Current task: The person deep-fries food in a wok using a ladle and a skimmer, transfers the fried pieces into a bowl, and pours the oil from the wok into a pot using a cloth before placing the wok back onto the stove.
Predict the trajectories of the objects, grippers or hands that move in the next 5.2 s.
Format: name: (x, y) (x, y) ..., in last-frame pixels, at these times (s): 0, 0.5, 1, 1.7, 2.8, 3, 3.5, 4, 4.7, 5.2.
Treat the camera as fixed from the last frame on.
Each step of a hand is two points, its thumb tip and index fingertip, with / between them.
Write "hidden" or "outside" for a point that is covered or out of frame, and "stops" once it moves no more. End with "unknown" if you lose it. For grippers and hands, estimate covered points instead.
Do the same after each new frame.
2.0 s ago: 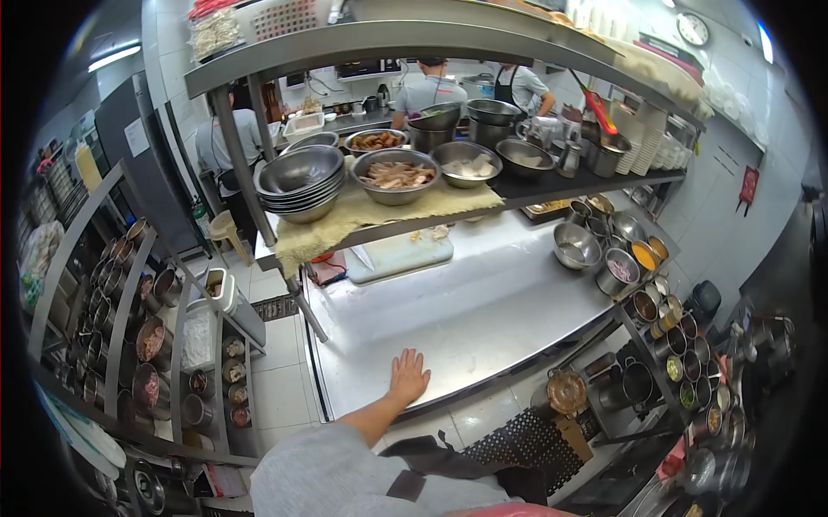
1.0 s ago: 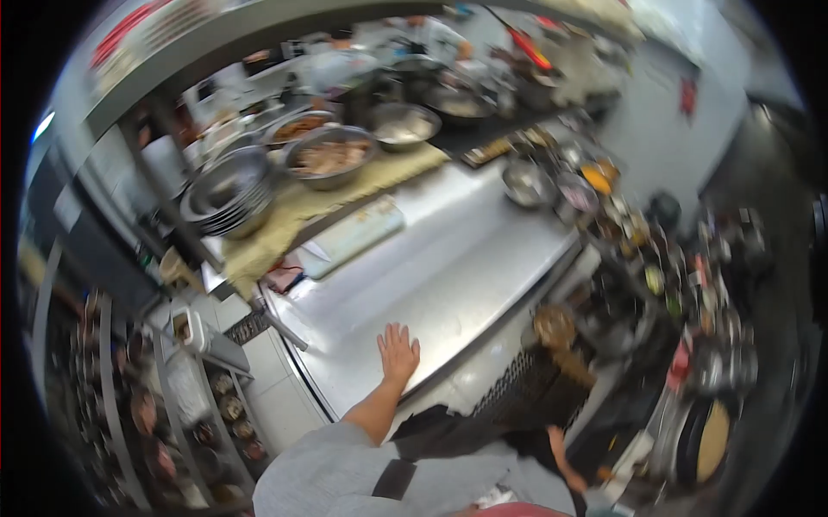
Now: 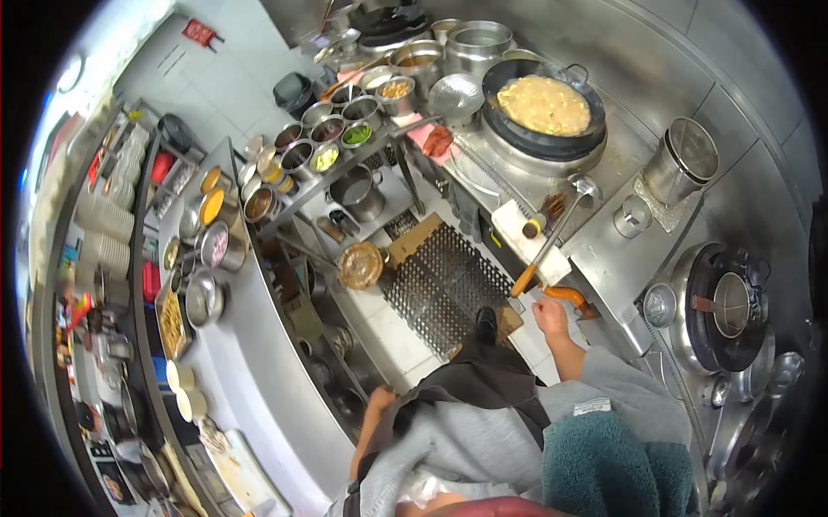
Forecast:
long steel ladle with wooden handle: (556, 233) (577, 217) (558, 140) (429, 35) outside outside outside (457, 11) (462, 28) (448, 30)
left hand: (396, 392)/(391, 387) (431, 294)/(428, 285) (555, 201)/(563, 202) (424, 52)/(423, 52) outside outside (450, 4)/(449, 5) (451, 20)/(448, 24) (459, 25)/(455, 24) (441, 28)/(440, 29)
right hand: (532, 305)/(537, 307) (549, 261)/(551, 267) (541, 229)/(535, 231) (522, 255)/(522, 267) (466, 259)/(462, 270) (481, 261)/(474, 274) (505, 252)/(500, 263) (505, 252)/(500, 264) (496, 271)/(491, 280) (525, 286)/(522, 297)

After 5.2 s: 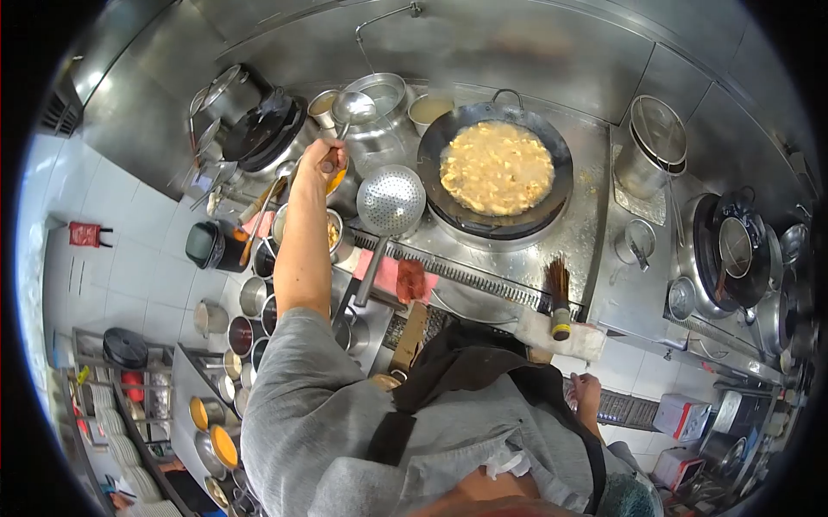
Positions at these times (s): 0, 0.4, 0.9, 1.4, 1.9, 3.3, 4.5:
long steel ladle with wooden handle: (344, 131) (385, 223) (405, 316) (388, 286) (387, 249) (370, 285) (381, 305)
fine wire mesh skimmer: (659, 132) (659, 132) (659, 132) (659, 132) (659, 132) (493, 166) (500, 168)
left hand: (341, 142)/(340, 145) (368, 249)/(375, 252) (390, 361)/(403, 353) (360, 350)/(378, 335) (357, 312)/(375, 298) (386, 344)/(381, 333) (391, 367)/(390, 355)
right hand: (574, 376)/(574, 384) (611, 351)/(609, 354) (544, 380)/(548, 370) (522, 357)/(522, 344) (524, 361)/(527, 352) (510, 299)/(516, 293) (506, 313)/(515, 307)

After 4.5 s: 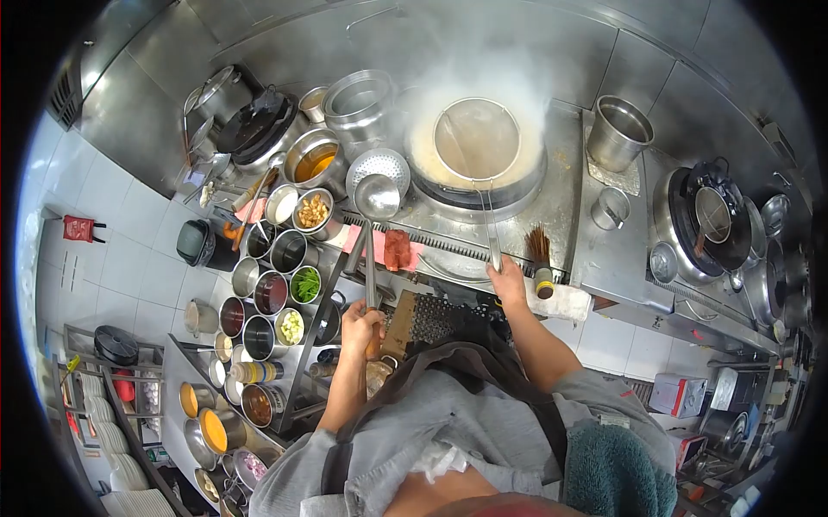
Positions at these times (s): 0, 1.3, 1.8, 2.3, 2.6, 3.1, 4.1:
long steel ladle with wooden handle: (370, 255) (374, 234) (375, 231) (369, 233) (368, 236) (362, 239) (360, 239)
fine wire mesh skimmer: (477, 143) (482, 144) (513, 107) (520, 108) (495, 133) (483, 114) (524, 103)
left hand: (381, 314)/(379, 305) (383, 293)/(380, 285) (385, 288)/(380, 278) (384, 286)/(383, 281) (384, 288)/(381, 279) (377, 290)/(374, 281) (373, 292)/(371, 284)
right hand: (489, 267)/(497, 263) (490, 275)/(499, 272) (522, 238)/(525, 236) (560, 188)/(560, 186) (515, 198)/(516, 200) (540, 210)/(537, 208) (562, 199)/(564, 191)

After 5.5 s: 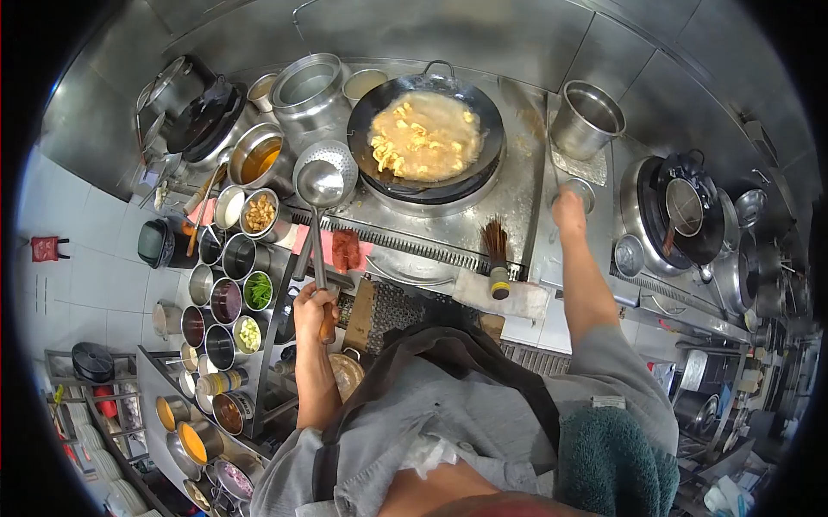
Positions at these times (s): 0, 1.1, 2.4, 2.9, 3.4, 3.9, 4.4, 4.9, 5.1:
long steel ladle with wooden handle: (317, 240) (311, 253) (309, 230) (391, 198) (465, 206) (482, 186) (499, 174) (505, 166) (504, 166)
fine wire mesh skimmer: hidden (553, 66) (595, 104) stops
left hand: (330, 293)/(328, 287) (325, 309)/(324, 302) (320, 297)/(316, 287) (417, 289)/(419, 268) (366, 319)/(362, 303) (391, 208)/(378, 188) (400, 215)/(394, 190) (416, 199)/(400, 180) (439, 206)/(433, 193)
right hand: (562, 199)/(561, 188) (579, 192)/(577, 185) (458, 307)/(466, 305) (409, 311)/(410, 287) (507, 283)/(511, 256) (513, 285)/(522, 259) (533, 276)/(541, 249) (537, 265)/(544, 240) (534, 265)/(541, 240)

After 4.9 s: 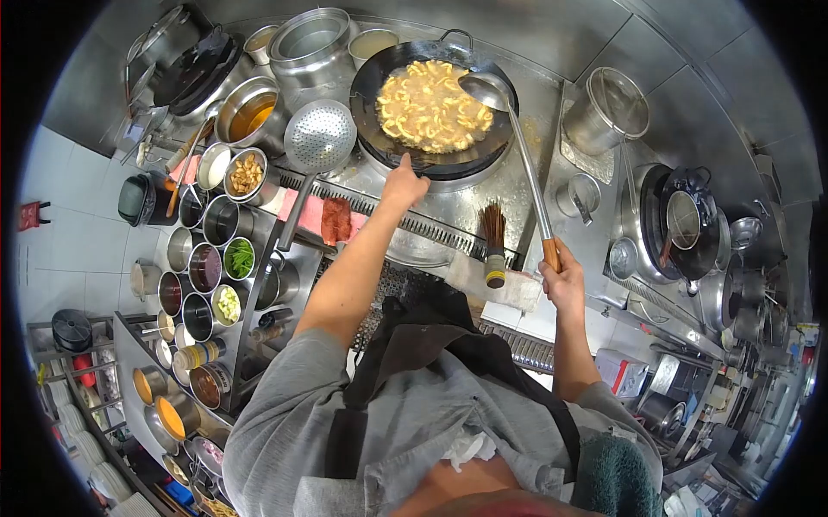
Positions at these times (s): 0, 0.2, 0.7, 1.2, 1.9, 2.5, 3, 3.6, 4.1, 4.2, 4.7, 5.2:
long steel ladle with wooden handle: (524, 155) (523, 156) (522, 144) (451, 106) (423, 120) (499, 194) (464, 174) (475, 119) (450, 148) (457, 151) (456, 176) (448, 153)
left hand: (421, 176)/(405, 153) (445, 186)/(440, 171) (430, 210)/(433, 197) (336, 332)/(331, 326) (331, 339)/(324, 335) (327, 368)/(327, 369) (327, 339)/(328, 340) (323, 376)/(321, 375) (323, 364)/(324, 368) (323, 367)/(323, 371) (330, 352)/(329, 351) (330, 357)/(330, 360)
right hand: (543, 265)/(552, 238) (541, 265)/(550, 238) (538, 253)/(548, 227) (482, 180)/(487, 154) (471, 203)/(468, 174) (534, 294)/(538, 263) (497, 276)/(504, 245) (473, 178)/(477, 173) (468, 224)/(468, 214) (477, 237)/(476, 220) (486, 286)/(495, 251) (476, 254)/(483, 222)

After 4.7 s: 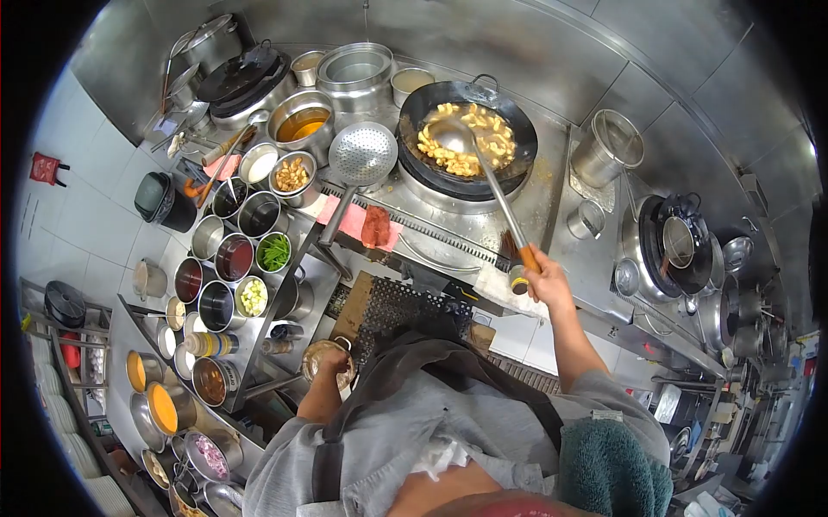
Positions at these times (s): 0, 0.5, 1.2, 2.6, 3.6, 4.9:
long steel ladle with wooden handle: (493, 187) (487, 168) (566, 210) (539, 250) stops
fine wire mesh skimmer: (617, 140) (617, 140) (617, 140) (614, 118) (497, 131) (495, 91)
perforated steel skimmer: (362, 155) (362, 155) (362, 155) (362, 155) (359, 156) (463, 123)
left hand: (348, 363)/(346, 363) (348, 368)/(347, 371) (442, 324)/(436, 323) (359, 321)/(351, 321) (342, 220)/(341, 216) (435, 157)/(434, 157)
right hand: (523, 271)/(528, 245) (514, 246)/(518, 220) (559, 281)/(570, 266) (595, 185)/(594, 183) (511, 204)/(511, 203) (531, 196)/(533, 182)

